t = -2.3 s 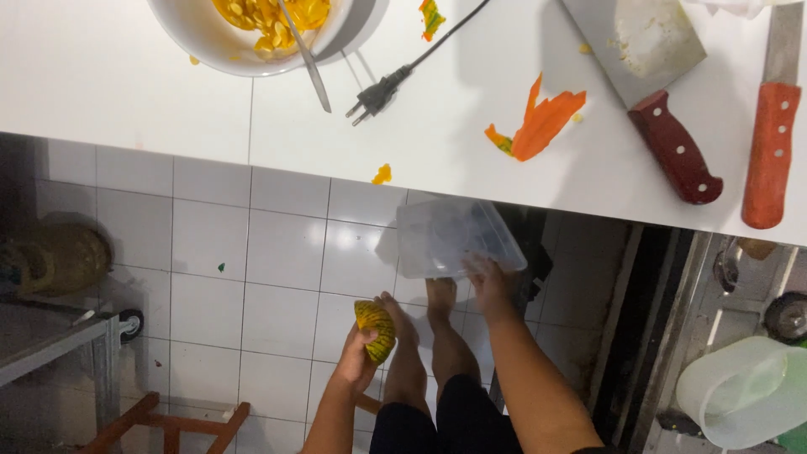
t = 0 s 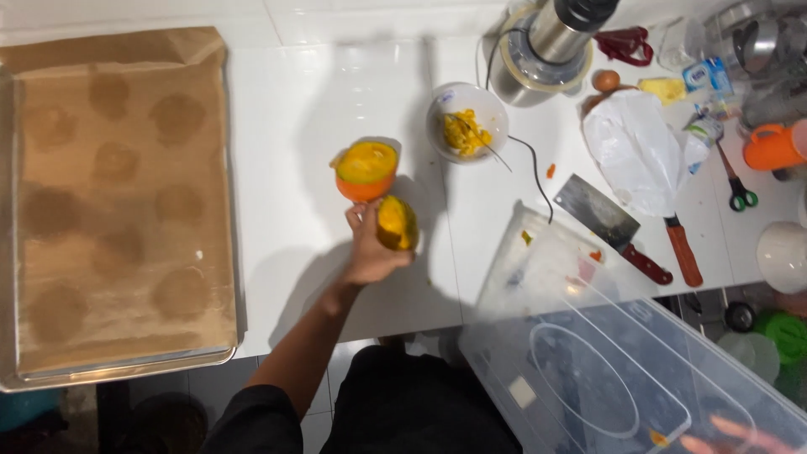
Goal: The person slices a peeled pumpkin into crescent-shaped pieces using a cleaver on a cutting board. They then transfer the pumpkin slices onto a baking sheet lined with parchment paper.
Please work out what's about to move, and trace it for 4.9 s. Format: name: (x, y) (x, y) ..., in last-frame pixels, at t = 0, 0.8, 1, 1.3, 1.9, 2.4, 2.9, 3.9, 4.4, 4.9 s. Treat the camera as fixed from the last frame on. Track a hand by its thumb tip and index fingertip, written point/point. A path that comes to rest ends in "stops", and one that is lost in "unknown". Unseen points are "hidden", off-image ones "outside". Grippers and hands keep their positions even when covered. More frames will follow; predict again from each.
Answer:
peeled yellow pumpkin half: (396, 223) (349, 162) (349, 180) (385, 245) (406, 271) (401, 267) (399, 258) stops
cleaver with dark red handle: (603, 217) (603, 217) (603, 217) (595, 216) (609, 233) (496, 269) (446, 254) (423, 233) (440, 244) (432, 246)
orange unpeeled pumpkin half: (366, 170) (342, 134) stops
left hand: (410, 260)/(384, 207) (366, 200)/(345, 147) (363, 215)/(339, 162) (396, 282)/(368, 212) (415, 307)/(380, 244) (403, 252)/(379, 260) (405, 270)/(388, 231) (415, 259)/(409, 240) stops

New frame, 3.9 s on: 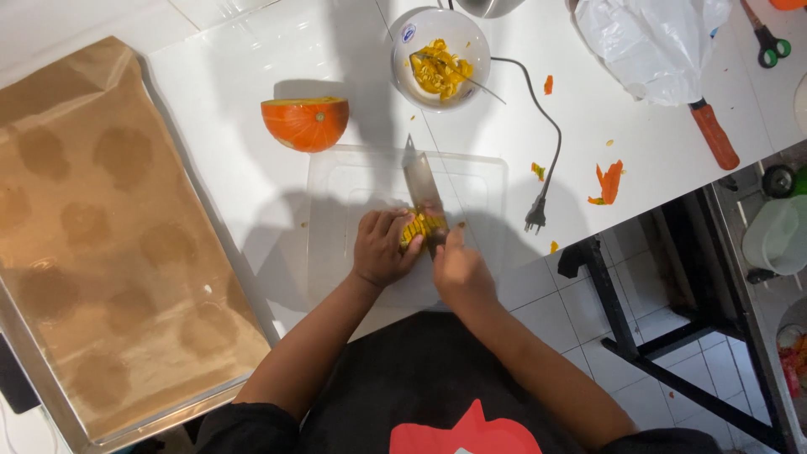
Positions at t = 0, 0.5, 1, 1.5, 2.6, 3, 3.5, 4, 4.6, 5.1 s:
peeled yellow pumpkin half: (412, 228) (408, 232) (410, 234) (411, 225) (413, 234) (406, 236) (412, 233) (306, 234) (327, 273) (312, 346)
cleaver with dark red handle: (425, 199) (445, 205) (439, 212) (427, 195) (424, 209) (429, 211) (423, 217) (552, 209) (481, 223) (439, 253)
left hand: (425, 235)/(413, 216) (423, 236)/(411, 215) (422, 236)/(409, 218) (421, 235)/(407, 220) (430, 249)/(407, 219) (424, 253)/(403, 215) (415, 261)/(402, 209) (289, 224)/(308, 216) (295, 276)/(340, 242) (264, 393)/(336, 304)
right hand: (441, 247)/(452, 232) (451, 245)/(461, 251) (446, 256)/(457, 262) (440, 242)/(448, 246) (430, 259)/(437, 257) (438, 258)/(446, 256) (434, 265)/(441, 266) (533, 260)/(534, 260) (489, 279)/(493, 268) (482, 295)/(483, 276)

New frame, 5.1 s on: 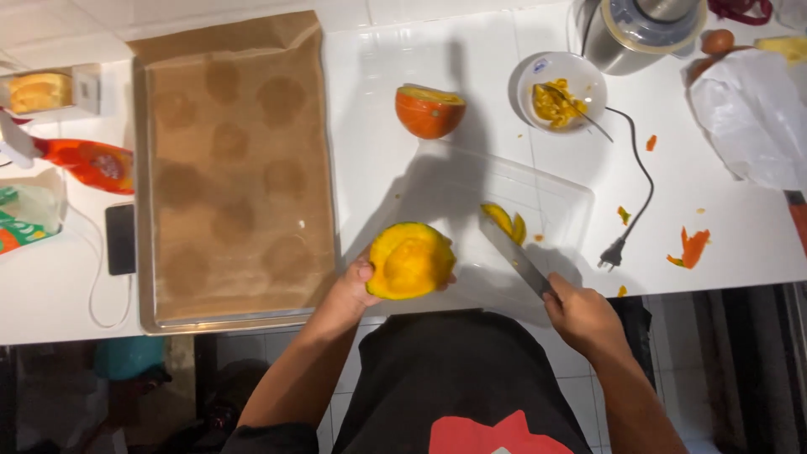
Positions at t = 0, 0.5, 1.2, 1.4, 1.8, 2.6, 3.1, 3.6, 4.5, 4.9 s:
peeled yellow pumpkin half: (410, 261) (443, 356) (454, 229) (460, 229) (472, 227) (467, 225) (466, 227) (463, 231) (462, 229) (463, 224)
cleaver with dark red handle: (513, 252) (514, 251) (538, 244) (523, 241) (506, 221) (489, 205) (491, 220) (482, 229) (493, 215) (486, 208)
left hand: (363, 281)/(436, 238) (387, 401)/(495, 312) (489, 272)/(467, 197) (476, 254)/(454, 204) (486, 239)/(465, 207) (471, 223)/(459, 222) (475, 225)/(459, 225) (472, 222)/(458, 226) (468, 219)/(458, 221) (467, 217)/(458, 221)
right hand: (544, 302)/(548, 286) (548, 293)/(555, 293) (554, 289)/(561, 287) (545, 286)/(551, 280) (515, 263)/(522, 264) (498, 243)/(509, 239) (497, 251)/(508, 246) (488, 255)/(494, 260) (496, 256)/(513, 245) (495, 250)/(508, 236)

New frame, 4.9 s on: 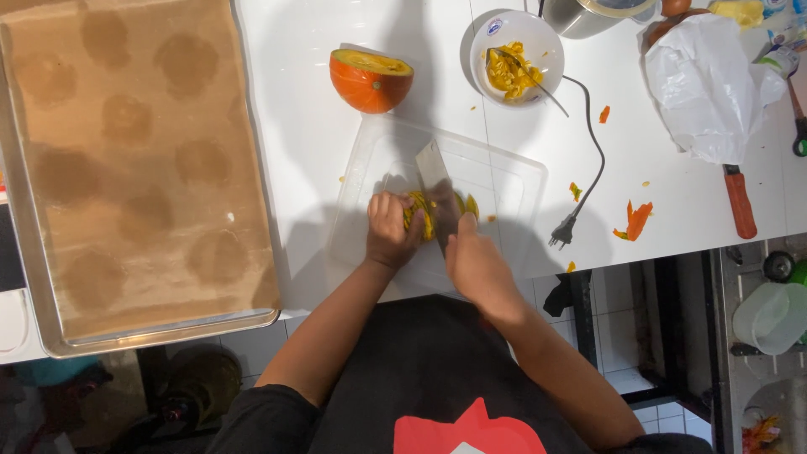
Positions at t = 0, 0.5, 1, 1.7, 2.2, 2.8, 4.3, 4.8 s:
cleaver with dark red handle: (439, 195) (445, 201) (428, 199) (437, 205) (429, 185) (419, 184) (437, 200) (426, 193)
right hand: (450, 242)/(463, 224) (450, 240)/(459, 246) (439, 240)/(449, 229) (446, 249)/(461, 233) (439, 231)/(458, 213) (435, 238)/(447, 220) (449, 252)/(461, 235) (438, 245)/(454, 221)

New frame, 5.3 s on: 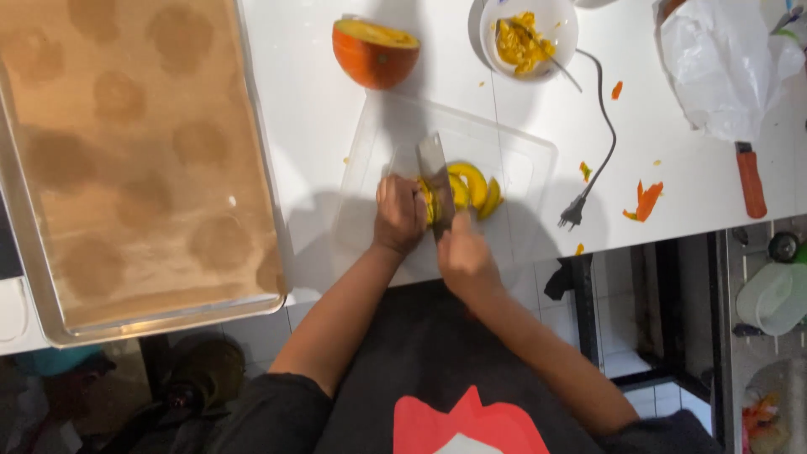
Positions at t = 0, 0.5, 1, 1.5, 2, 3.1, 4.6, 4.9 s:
peeled yellow pumpkin half: (421, 201) (422, 203) (418, 206) (416, 202) (415, 197) (420, 211) (408, 209) (396, 213)
cleaver with dark red handle: (435, 183) (433, 184) (444, 195) (435, 185) (428, 165) (434, 186) (579, 183) (589, 176)
crescent pumpkin slice: hidden hidden hidden hidden hidden hidden (439, 210) (447, 196)
left hand: (418, 194)/(418, 195) (420, 193)/(419, 194) (416, 195)/(416, 196) (410, 192)/(414, 196) (410, 192)/(412, 203) (405, 190)/(416, 207) (434, 216)/(409, 192) (480, 216)/(442, 193)
right hand: (443, 229)/(460, 206) (443, 229)/(456, 210) (454, 238)/(467, 223) (449, 238)/(464, 216) (440, 223)/(458, 199) (442, 230)/(457, 214) (573, 230)/(576, 229) (584, 225)/(585, 228)

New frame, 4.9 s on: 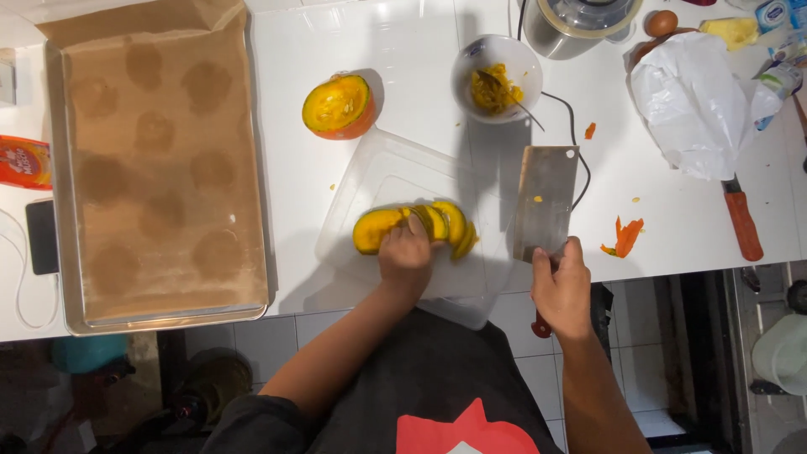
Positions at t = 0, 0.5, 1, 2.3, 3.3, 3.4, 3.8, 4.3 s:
peeled yellow pumpkin half: (375, 231) (375, 231) (375, 231) (375, 231) (375, 231) (375, 231) (372, 231) (378, 215)
cleaver with dark red handle: (546, 204) (537, 192) (498, 182) (144, 155) (323, 182) (380, 192) (465, 216) (492, 219)
crescent pumpkin slice: (416, 219) (421, 225) (306, 240) (145, 244) (153, 257) (145, 255) stops
crescent pumpkin slice: (427, 221) (430, 223) (317, 237) (105, 254) (171, 275) (190, 262) (213, 262) (213, 262)
left hand: (446, 239)/(412, 217) (434, 246)/(424, 225) (314, 253)/(323, 231) (113, 272)/(116, 258) (88, 257)/(73, 256) (169, 258)/(154, 250) (375, 250)/(347, 208) (374, 225)/(375, 216)
right hand: (541, 251)/(544, 255) (539, 236)/(542, 238) (500, 231)/(514, 237) (138, 243)/(175, 209) (310, 249)/(332, 240) (366, 252)/(390, 258) (471, 271)/(476, 271) (510, 269)/(519, 270)

